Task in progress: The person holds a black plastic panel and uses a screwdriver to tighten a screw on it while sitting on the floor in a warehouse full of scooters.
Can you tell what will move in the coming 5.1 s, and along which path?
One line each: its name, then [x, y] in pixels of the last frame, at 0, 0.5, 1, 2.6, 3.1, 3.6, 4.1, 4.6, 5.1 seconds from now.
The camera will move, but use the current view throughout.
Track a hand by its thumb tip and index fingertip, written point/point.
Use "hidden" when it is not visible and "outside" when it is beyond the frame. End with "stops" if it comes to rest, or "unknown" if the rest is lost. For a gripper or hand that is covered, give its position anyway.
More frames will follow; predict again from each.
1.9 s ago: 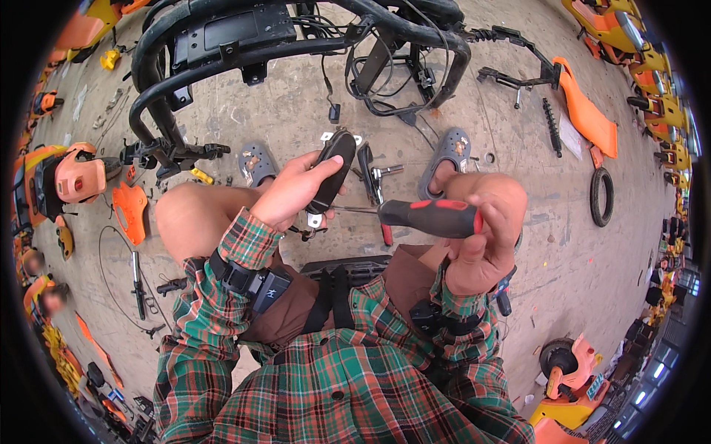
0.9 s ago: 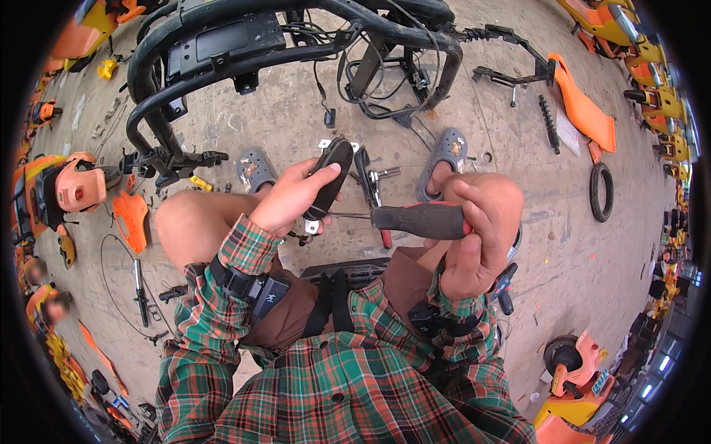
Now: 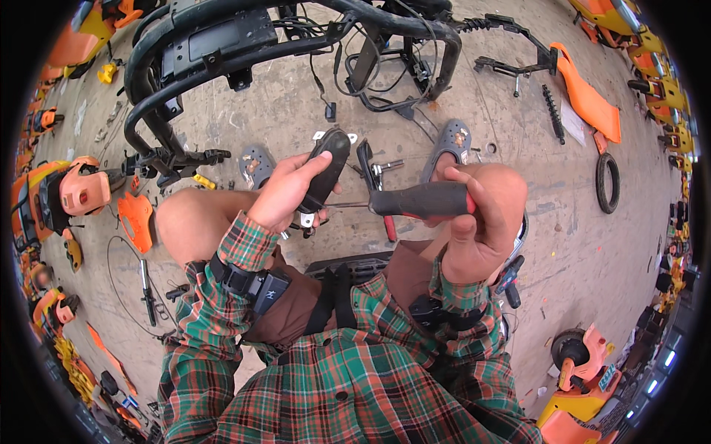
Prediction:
black oval plastic panel with metal tabs: [324, 170] [322, 168] [324, 172] [327, 173] [328, 173] [329, 173] [327, 171] [327, 171] [324, 147]
black and red screwdriver: [407, 202] [409, 200] [406, 213] [404, 213] [405, 216] [407, 214] [413, 206] [418, 205] [424, 191]
right hand: [457, 227]/[472, 176] [449, 225]/[476, 178] [450, 244]/[470, 191] [452, 239]/[472, 193] [438, 246]/[471, 192] [433, 251]/[480, 189] [437, 230]/[467, 182] [443, 220]/[473, 185] [455, 195]/[482, 177]

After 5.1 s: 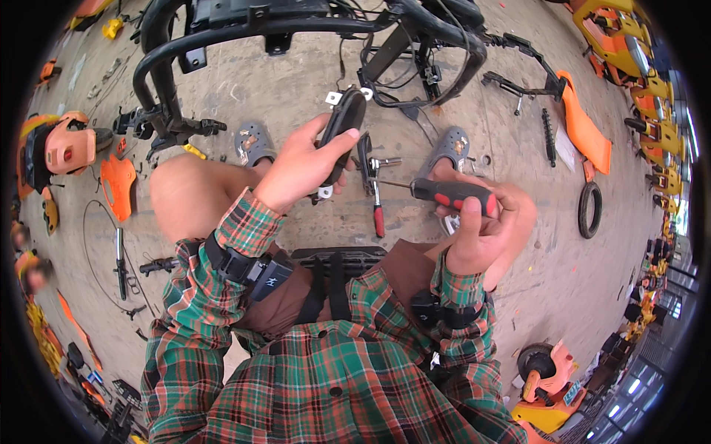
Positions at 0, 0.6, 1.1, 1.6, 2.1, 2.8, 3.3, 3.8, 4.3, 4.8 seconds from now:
black oval plastic panel with metal tabs: [343, 133] [323, 110] [327, 111] [330, 113] [331, 113] [313, 108] [294, 105] [299, 114] stops
black and red screwdriver: [441, 193] [361, 174] [365, 197] [361, 200] [359, 199] [360, 181] [418, 174] [417, 188] [418, 196] [421, 194]
left hand: [355, 133]/[351, 136] [329, 94]/[337, 103] [317, 89]/[347, 116] [310, 89]/[345, 114] [313, 90]/[346, 116] [306, 88]/[326, 110] [286, 92]/[301, 104] [286, 100]/[311, 110] [274, 97]/[307, 102] [282, 97]/[312, 102]
right hand: [473, 201]/[496, 188] [351, 180]/[360, 167] [363, 201]/[370, 189] [357, 203]/[366, 194] [356, 203]/[364, 193] [360, 188]/[368, 174] [435, 195]/[443, 170] [436, 215]/[444, 189] [436, 227]/[449, 199] [451, 208]/[449, 188]

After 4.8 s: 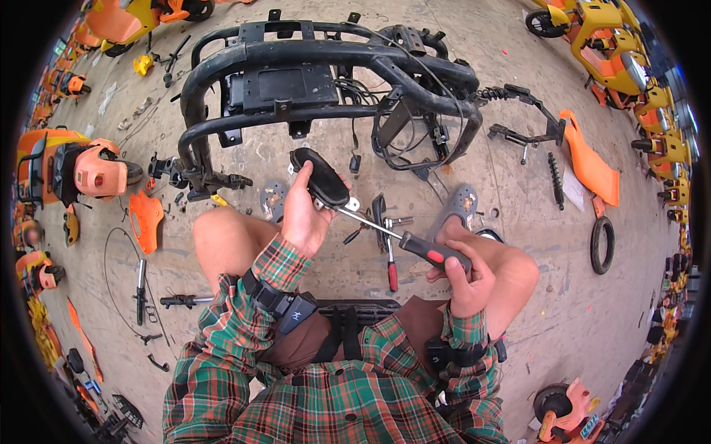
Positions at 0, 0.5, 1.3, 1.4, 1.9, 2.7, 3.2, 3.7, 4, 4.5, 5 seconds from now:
black oval plastic panel with metal tabs: [321, 178] [322, 178] [320, 175] [320, 173] [323, 170] [339, 173] [338, 172] [341, 173] [340, 174] [344, 177] [346, 178]
black and red screwdriver: [423, 249] [423, 244] [422, 242] [423, 242] [428, 242] [445, 248] [438, 249] [431, 249] stops
left hand: [306, 165]/[331, 169] [309, 163]/[333, 170] [328, 174]/[335, 172] [333, 181]/[338, 172] [339, 196]/[340, 168] [336, 175]/[350, 168] [324, 161]/[347, 165] [332, 165]/[350, 165] [327, 166]/[348, 167] [331, 170]/[349, 174] [336, 173]/[352, 179]
right hand: [449, 260]/[448, 242] [456, 250]/[446, 240] [452, 250]/[445, 239] [453, 250]/[447, 239] [457, 250]/[452, 238] [479, 257]/[478, 241] unknown

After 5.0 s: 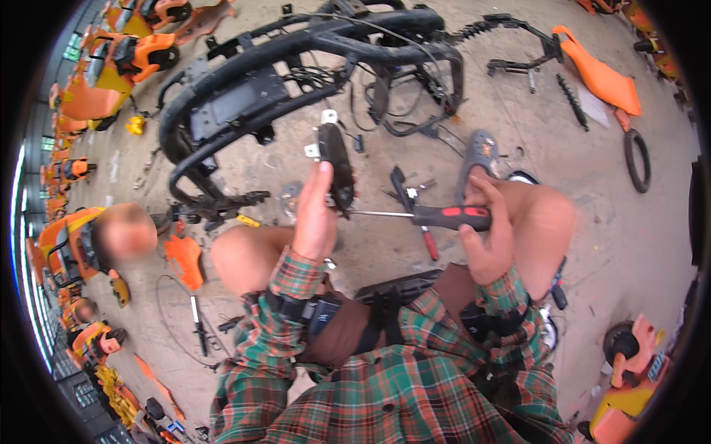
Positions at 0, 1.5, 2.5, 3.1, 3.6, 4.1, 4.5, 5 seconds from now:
black and red screwdriver: [439, 218] [431, 219] [431, 219] [428, 219] [427, 218] [426, 217] [417, 227] [416, 232]
right hand: [464, 219]/[480, 178] [456, 222]/[470, 184] [451, 222]/[468, 186] [448, 225]/[463, 188] [447, 223]/[463, 189] [442, 225]/[458, 192] [433, 234]/[444, 213] [423, 246]/[438, 221]

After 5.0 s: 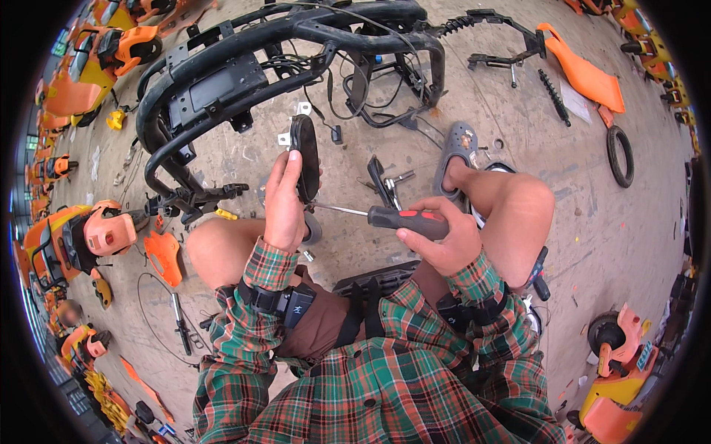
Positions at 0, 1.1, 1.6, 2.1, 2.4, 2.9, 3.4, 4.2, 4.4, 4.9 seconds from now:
black oval plastic panel with metal tabs: [306, 159] [319, 167] [340, 177] [334, 173] [335, 173] [337, 173] [339, 173] [335, 171] [337, 168] [349, 184]
black and red screwdriver: [394, 220] [479, 209] [471, 207] [461, 203] [458, 201] [458, 200] [450, 197] [442, 188] [442, 187] [417, 181]
left hand: [292, 154]/[309, 151] [290, 151]/[333, 153] [303, 153]/[350, 160] [303, 154]/[345, 158] [310, 157]/[347, 159] [313, 159]/[347, 160] [320, 165]/[342, 161] [334, 188]/[335, 159] [338, 189]/[335, 158] [352, 182]/[369, 168]
right hand: [402, 235]/[416, 209] [511, 216]/[504, 196] [493, 230]/[501, 199] [478, 228]/[492, 197] [473, 226]/[489, 198] [467, 230]/[487, 199] [457, 220]/[479, 192] [457, 194]/[462, 185] [459, 188]/[458, 182] [427, 200]/[429, 183]

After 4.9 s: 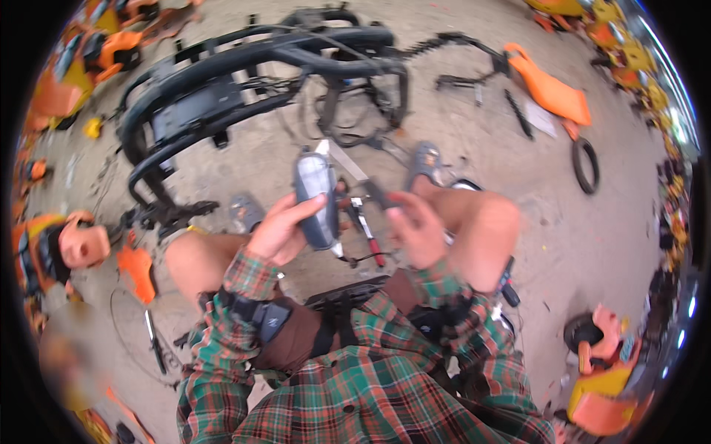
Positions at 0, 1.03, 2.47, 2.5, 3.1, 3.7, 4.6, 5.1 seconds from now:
black oval plastic panel with metal tabs: [317, 201] [276, 205] [303, 174] [293, 179] [204, 241] [235, 320] [165, 288] [169, 298]
black and red screwdriver: [380, 196] [301, 221] [338, 206] [329, 210] [271, 254] [279, 330] [203, 308] [216, 327]
claw hammer with red and black handle: hidden [435, 294] [553, 244] [549, 238] [461, 222] [223, 185] [178, 263] hidden
left hand: [319, 198]/[335, 185] [279, 190]/[286, 194] [306, 172]/[313, 176] [301, 171]/[309, 175] [192, 234]/[215, 213] [231, 321]/[245, 305] [163, 294]/[171, 273] [171, 308]/[172, 288]
right hand: [390, 214]/[392, 198] [449, 307]/[453, 302] [543, 264]/[534, 262] [548, 269]/[541, 266] outside [283, 143]/[265, 127] [227, 231]/[223, 224] [254, 216]/[250, 214]

